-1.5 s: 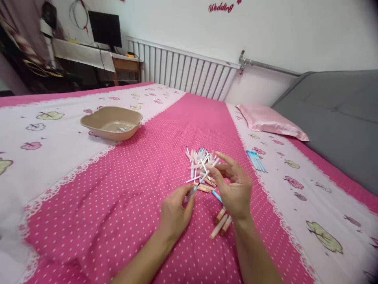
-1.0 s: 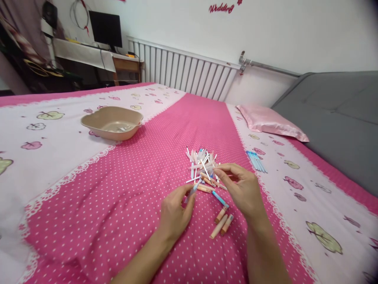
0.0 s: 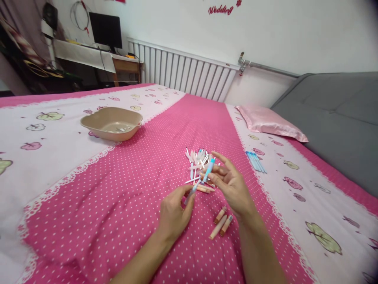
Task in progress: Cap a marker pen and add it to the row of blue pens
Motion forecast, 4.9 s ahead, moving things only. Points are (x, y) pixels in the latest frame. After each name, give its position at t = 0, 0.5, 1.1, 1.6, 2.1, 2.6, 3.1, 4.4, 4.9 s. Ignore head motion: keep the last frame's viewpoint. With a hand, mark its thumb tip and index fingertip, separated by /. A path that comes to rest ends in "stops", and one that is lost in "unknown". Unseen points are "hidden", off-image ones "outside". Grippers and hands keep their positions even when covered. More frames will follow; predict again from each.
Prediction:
light blue pen barrel: (209, 170) (205, 170) (204, 171) (199, 175) (197, 176) (200, 177) (203, 179) (203, 178) (200, 178)
right hand: (209, 173)/(212, 152) (204, 174)/(206, 156) (204, 176)/(206, 156) (198, 181)/(198, 162) (195, 184)/(195, 163) (196, 187)/(194, 165) (194, 187)/(194, 170) (193, 185)/(196, 164) (197, 184)/(196, 162)

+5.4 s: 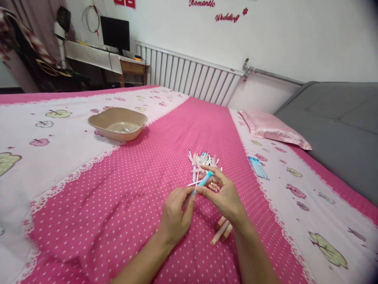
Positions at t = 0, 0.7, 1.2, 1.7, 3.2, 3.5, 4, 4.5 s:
light blue pen barrel: (205, 180) (205, 180) (204, 182) (202, 182) (207, 181) (196, 170) stops
right hand: (197, 187)/(200, 166) (197, 187)/(199, 167) (199, 190)/(197, 165) (194, 191)/(194, 172) (198, 190)/(197, 173) (223, 173)/(220, 160) (216, 181)/(211, 176) (217, 181)/(213, 180)

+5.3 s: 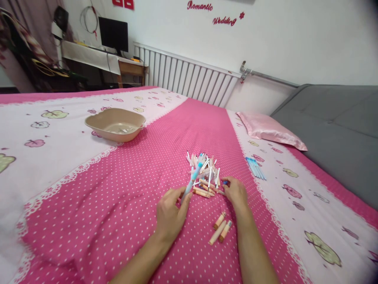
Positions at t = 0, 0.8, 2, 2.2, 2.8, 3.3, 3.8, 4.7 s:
translucent pen front section: (189, 188) (189, 188) (193, 196) stops
light blue pen barrel: (196, 172) (196, 172) (207, 182) (207, 182) (206, 182) (206, 181) (206, 181) (205, 179)
dark blue pen cap: (225, 182) (228, 184) (221, 170) (221, 170) (216, 172) (215, 171) (216, 172) (213, 168)
right hand: (225, 184)/(222, 180) (227, 184)/(226, 182) (221, 174)/(223, 165) (220, 174)/(222, 166) (215, 175)/(216, 166) (214, 176)/(215, 163) (217, 175)/(215, 165) (211, 176)/(213, 163)

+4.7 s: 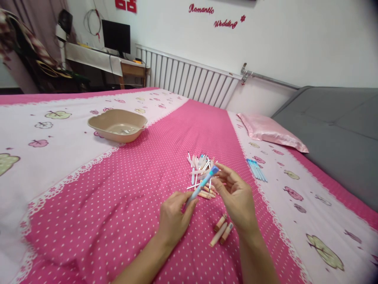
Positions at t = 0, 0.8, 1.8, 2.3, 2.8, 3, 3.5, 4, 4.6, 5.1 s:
translucent pen front section: (194, 195) (197, 194) (185, 184) (183, 183) (182, 181) (182, 180) (223, 184) (287, 207) (283, 196) (274, 184)
light blue pen barrel: (206, 180) (210, 178) (182, 165) (177, 166) (174, 164) (172, 163) (221, 167) (292, 194) (290, 187) (277, 175)
dark blue pen cap: (214, 170) (219, 166) (179, 153) (174, 153) (172, 151) (168, 150) (217, 152) (283, 177) (280, 175) (268, 167)
left hand: (194, 200)/(196, 195) (195, 201)/(197, 195) (188, 192)/(187, 188) (186, 191)/(183, 187) (183, 188)/(183, 184) (183, 187)/(182, 183) (184, 194)/(174, 180) (185, 194)/(174, 180) (184, 192)/(173, 178) (184, 191)/(173, 177)
right hand: (213, 177)/(214, 164) (204, 184)/(202, 181) (195, 192)/(192, 187) (188, 198)/(188, 194) (182, 193)/(184, 193) (183, 189)/(184, 189) (225, 189)/(224, 187) (289, 215)/(289, 215) (287, 204)/(285, 203) (279, 190)/(276, 190)

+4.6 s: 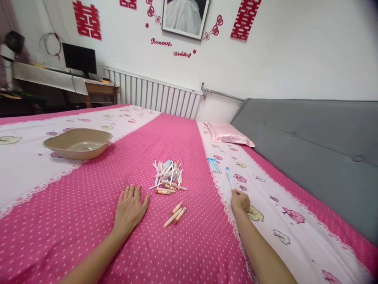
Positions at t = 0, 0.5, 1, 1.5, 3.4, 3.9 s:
translucent pen front section: (232, 185) (226, 177) (222, 170) (221, 170) hidden hidden
light blue pen barrel: (229, 175) (223, 168) (218, 164) (217, 163) (218, 171) (218, 171)
dark blue pen cap: (227, 169) (221, 164) (217, 160) (215, 161) hidden hidden
left hand: (147, 196)/(138, 186) (147, 195)/(138, 186) (147, 196)/(139, 186) (147, 197)/(139, 187) (131, 232)/(129, 212) outside
right hand: (234, 190)/(234, 190) (229, 180)/(229, 181) (226, 173)/(226, 174) (224, 171)/(224, 173) unknown

